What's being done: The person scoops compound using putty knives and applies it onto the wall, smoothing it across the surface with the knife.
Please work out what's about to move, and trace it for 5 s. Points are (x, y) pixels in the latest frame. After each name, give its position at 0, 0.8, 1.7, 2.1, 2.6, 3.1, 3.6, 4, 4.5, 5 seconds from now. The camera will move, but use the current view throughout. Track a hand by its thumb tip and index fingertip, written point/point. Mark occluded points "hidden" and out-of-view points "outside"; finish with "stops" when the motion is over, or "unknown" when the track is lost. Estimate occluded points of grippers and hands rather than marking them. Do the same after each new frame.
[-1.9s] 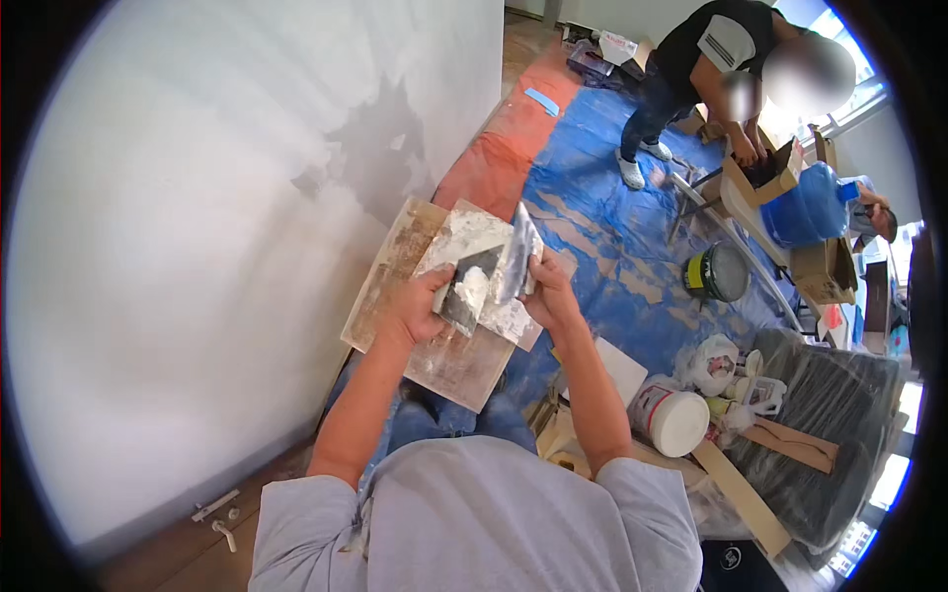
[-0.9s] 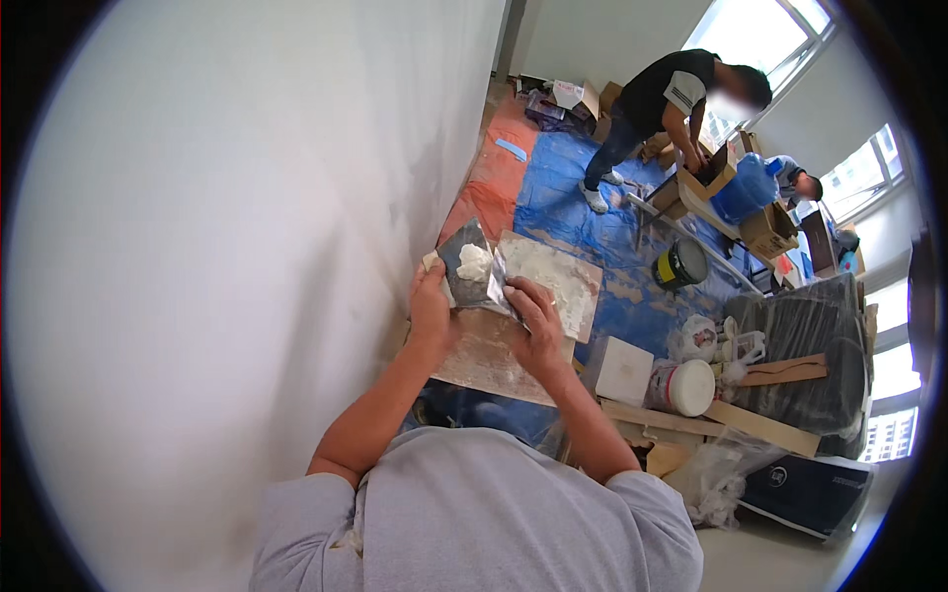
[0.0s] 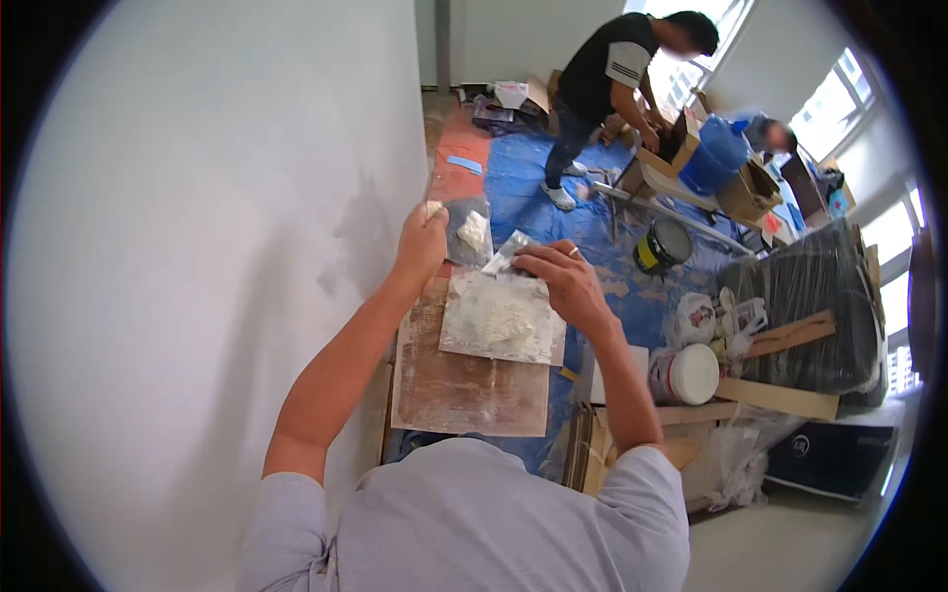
wide metal putty knife: (467, 232) (316, 407) (316, 438) (321, 440) (296, 401) (352, 352) (462, 333) (425, 313) (339, 329) (285, 282)
wide metal putty knife: (512, 256) (377, 315) (294, 295) (198, 189) (268, 326) (431, 335) (452, 317) (360, 345) (224, 505) (227, 505)
left hand: (446, 214)/(455, 214) (295, 395)/(305, 385) (292, 430)/(301, 419) (296, 431)/(305, 421) (272, 407)/(277, 395) (320, 346)/(327, 336) (429, 329)/(437, 314) (338, 363)/(346, 349) (219, 532)/(209, 517) (223, 530)/(219, 516)
right hand: (540, 277)/(520, 262) (389, 312)/(385, 313) (296, 279)/(295, 281) (187, 158)/(189, 160) (286, 340)/(279, 326) (444, 356)/(430, 335) (474, 325)/(462, 319) (446, 309)/(430, 301) (343, 324)/(341, 323) (291, 268)/(287, 266)

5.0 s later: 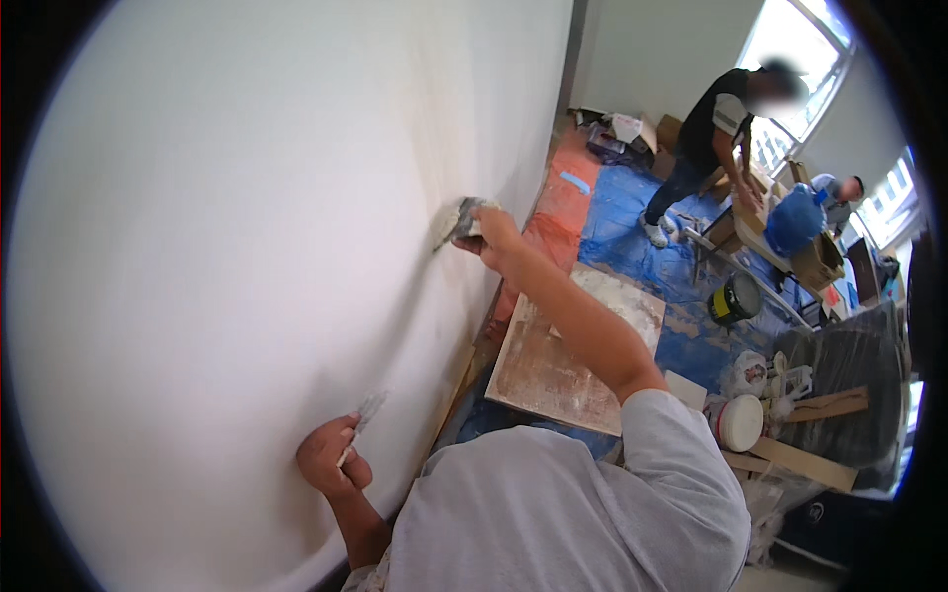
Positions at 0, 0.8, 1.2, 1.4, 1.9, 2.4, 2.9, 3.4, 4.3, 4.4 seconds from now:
wide metal putty knife: (461, 222) (419, 114) (374, 6) outside (459, 245) (459, 302) (424, 148) hidden hidden hidden
wide metal putty knife: (364, 417) (370, 425) (353, 416) (347, 421) (334, 418) (335, 418) (365, 417) (384, 422) (359, 408) (362, 406)
left hand: (346, 447)/(343, 430) (353, 453)/(349, 438) (340, 444)/(333, 428) (336, 446)/(326, 429) (320, 449)/(308, 435) (325, 447)/(307, 430) (349, 442)/(344, 430) (367, 438)/(364, 432) (346, 435)/(343, 425) (347, 432)/(345, 423)

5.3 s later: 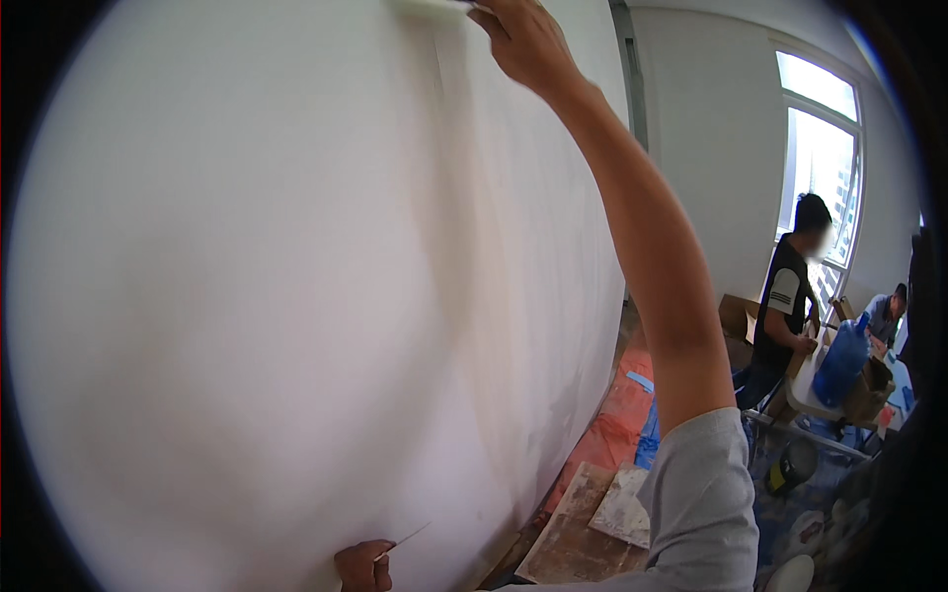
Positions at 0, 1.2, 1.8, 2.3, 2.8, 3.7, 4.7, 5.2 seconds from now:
wide metal putty knife: (441, 4) (495, 312) (516, 490) (501, 398) (547, 422) (590, 467) (501, 470) (503, 495)
wide metal putty knife: (403, 540) (388, 548) (381, 538) (400, 541) (490, 514) (565, 456) (305, 543) (321, 545)
left hand: (384, 552)/(385, 547) (374, 550)/(378, 545) (376, 543)/(373, 534) (380, 553)/(378, 543) (460, 511)/(471, 501) (550, 464)/(553, 462) (287, 560)/(273, 542) (306, 564)/(293, 546)
right hand: (485, 21)/(462, 1) (525, 336)/(498, 323) (515, 493)/(515, 486) (507, 383)/(500, 381) (561, 436)/(557, 424) (605, 486)/(584, 471) (505, 480)/(507, 480) (520, 485)/(509, 494)

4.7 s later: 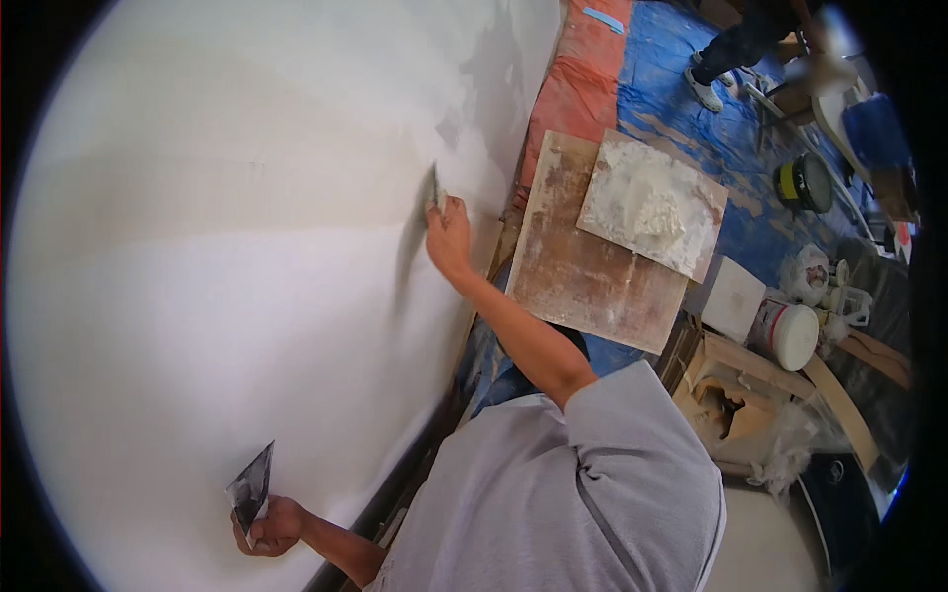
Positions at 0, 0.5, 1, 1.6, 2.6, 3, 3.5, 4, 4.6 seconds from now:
wide metal putty knife: (437, 191) (461, 214) (365, 226) (381, 194) (330, 267) (416, 184) hidden (78, 126) (109, 124)
wide metal putty knife: (252, 487) (259, 488) (261, 482) (266, 480) (259, 467) (261, 466) (264, 510) (264, 493) (259, 487)
left hand: (250, 531)/(233, 514) (259, 532)/(242, 514) (263, 529)/(244, 511) (266, 522)/(247, 504) (261, 511)/(244, 491) (266, 507)/(247, 486) (266, 517)/(252, 495) stops
right hand: (446, 207)/(452, 201) (477, 194)/(469, 208) (391, 256)/(399, 230) (380, 178)/(392, 173) (368, 281)/(347, 255) (416, 158)/(423, 161) (32, 255)/(51, 162) (167, 109)/(88, 114) (180, 152)/(125, 111)

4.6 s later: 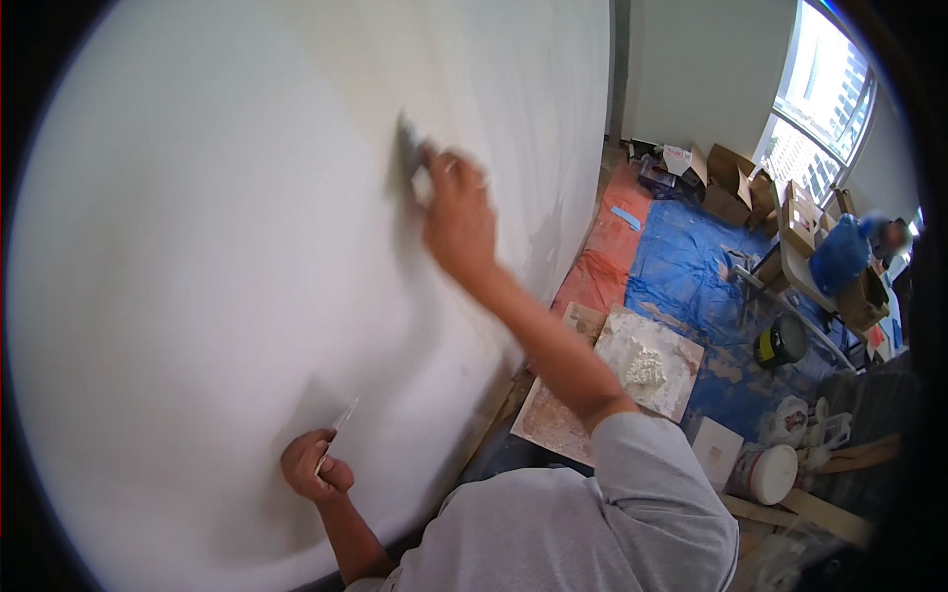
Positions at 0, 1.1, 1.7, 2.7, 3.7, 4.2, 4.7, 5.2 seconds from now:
wide metal putty knife: (412, 154) (407, 303) (441, 311) (484, 299) (654, 423) (656, 447) (592, 446) (583, 444)
wide metal putty knife: (338, 431) (333, 437) (330, 437) (314, 440) (495, 425) (536, 455) (564, 487) (593, 484)
left hand: (325, 459)/(319, 443) (320, 467)/(308, 450) (315, 469)/(301, 451) (299, 468)/(288, 451) (477, 417)/(484, 410) (517, 443)/(525, 439) (542, 480)/(555, 474) (569, 476)/(580, 468)
right hand: (437, 201)/(431, 159) (433, 320)/(416, 292) (466, 331)/(462, 303) (478, 309)/(486, 303) (663, 422)/(661, 422) (668, 448)/(663, 446) (607, 459)/(599, 459) (602, 470)/(592, 465)

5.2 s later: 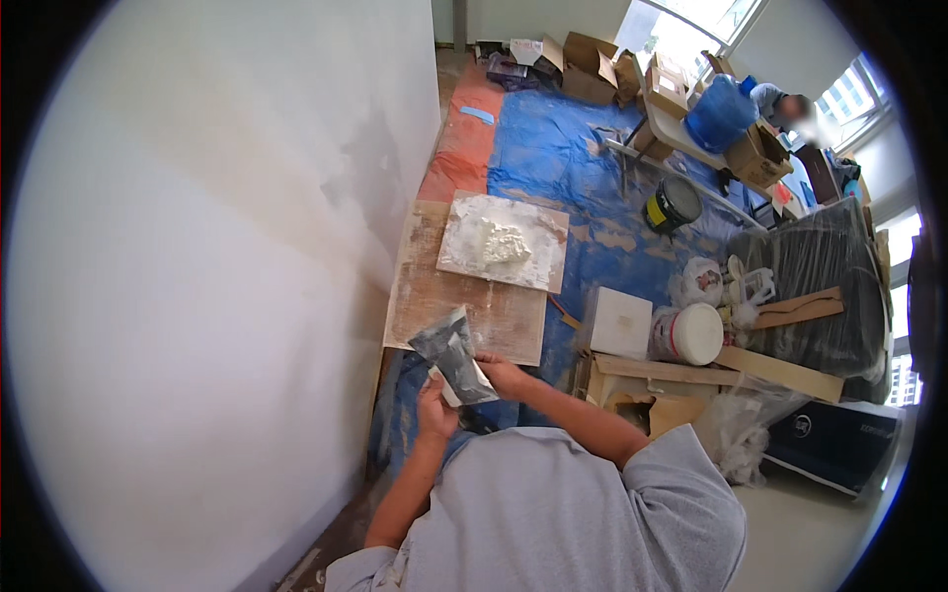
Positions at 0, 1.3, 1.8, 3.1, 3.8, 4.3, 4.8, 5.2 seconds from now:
wide metal putty knife: (440, 336) (469, 336) (505, 369) (410, 300) (431, 251) (581, 237) (524, 258) (521, 260)
wide metal putty knife: (465, 376) (508, 356) (544, 386) (418, 365) (416, 385) (376, 388) (384, 429) (395, 361)
square mixing board with compound: (504, 241) (468, 225) (505, 227) stops
left hand: (434, 373)/(446, 363) (487, 369)/(486, 359) (525, 400)/(520, 390) (389, 348)/(408, 336) (377, 356)/(405, 342) (354, 366)/(372, 362) (358, 417)/(376, 414) (375, 355)/(386, 347)
right hand: (470, 359)/(460, 356) (526, 227)/(520, 233) (570, 259)/(568, 267) (633, 391)/(629, 375) (474, 273)/(448, 264) (591, 237)/(588, 233) (535, 254)/(540, 254) (527, 255)/(523, 253)

